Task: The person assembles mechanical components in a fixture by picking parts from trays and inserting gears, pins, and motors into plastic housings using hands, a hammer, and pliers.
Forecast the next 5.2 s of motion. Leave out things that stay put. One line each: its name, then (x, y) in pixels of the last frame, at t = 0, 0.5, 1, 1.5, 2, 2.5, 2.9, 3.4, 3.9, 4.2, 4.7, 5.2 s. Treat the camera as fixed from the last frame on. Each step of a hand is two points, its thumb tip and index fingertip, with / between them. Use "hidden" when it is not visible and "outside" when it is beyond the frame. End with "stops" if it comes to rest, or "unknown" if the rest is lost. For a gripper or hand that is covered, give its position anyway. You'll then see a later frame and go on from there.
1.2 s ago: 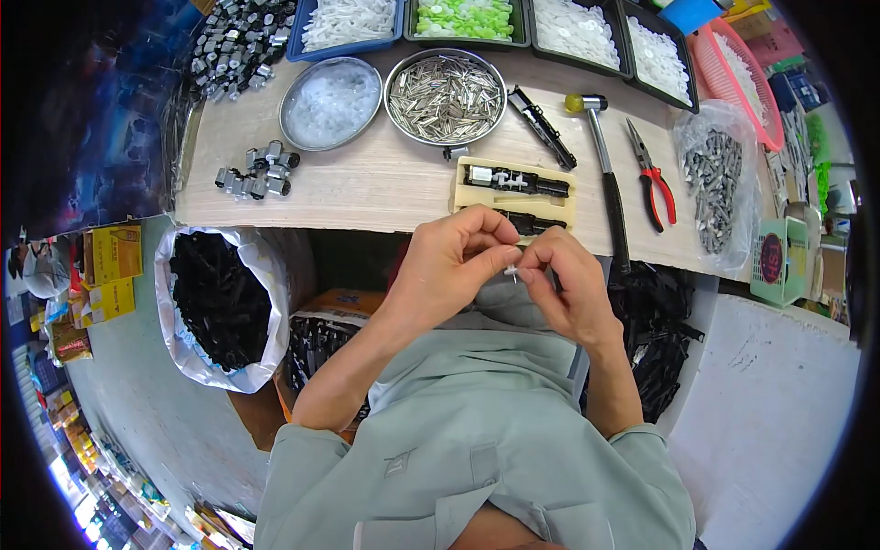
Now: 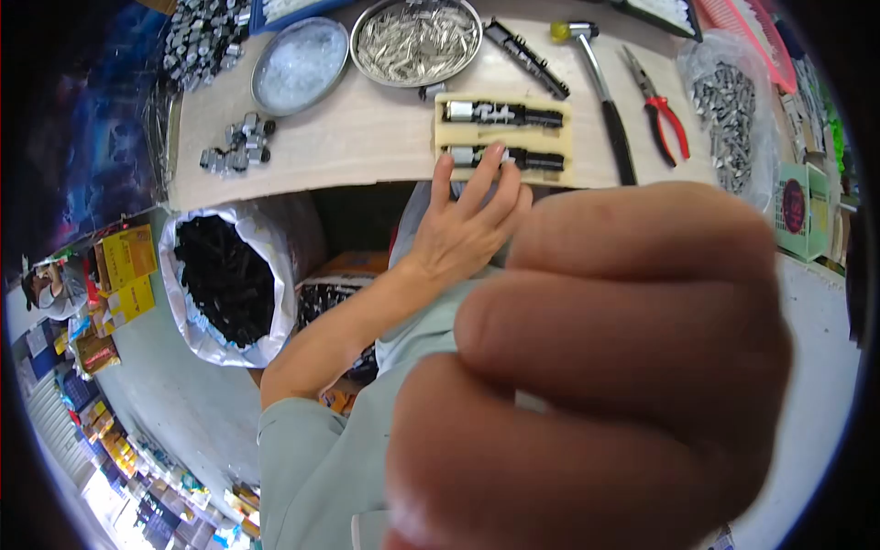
left hand: (510, 214)/(518, 190) (503, 194)/(505, 187) (189, 159)/(246, 146) (205, 124)/(304, 226) (300, 127)/(360, 177) (473, 176)/(493, 231) (609, 330)/(602, 318) (685, 423)/(687, 397) (705, 437)/(729, 407) (547, 336)/(554, 299) (93, 140)/(102, 92) (211, 28)/(209, 1)
right hand: (475, 400)/(463, 400) (485, 413)/(493, 396) (610, 280)/(621, 270) (623, 181)/(638, 172) (627, 156)/(624, 140) (639, 179)/(638, 164) (627, 84)/(619, 75) outside (404, 73)/(386, 48) (510, 121)/(475, 102) (681, 99)/(672, 83) (677, 74)/(669, 50)

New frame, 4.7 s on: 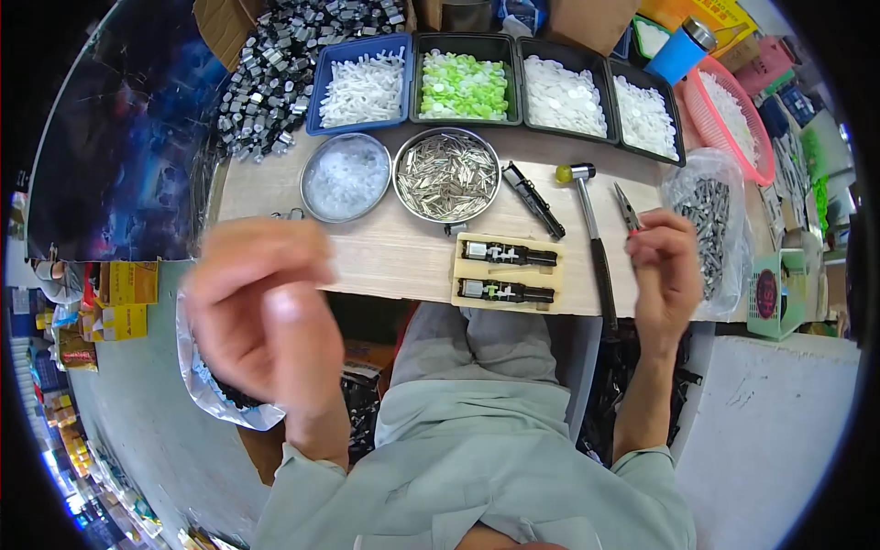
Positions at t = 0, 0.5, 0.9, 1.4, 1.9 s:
white tissue: (517, 26) (517, 26) (517, 26) (509, 22) (436, 151)
left hand: (286, 292)/(277, 246) (322, 180)/(324, 156) (403, 217)/(412, 204) (384, 239)/(391, 230) (461, 164)/(418, 106)
right hand: (648, 249)/(641, 239) (647, 229)/(642, 212) (584, 66)/(576, 55) (520, 17)/(521, 11) (475, 130)/(489, 130)

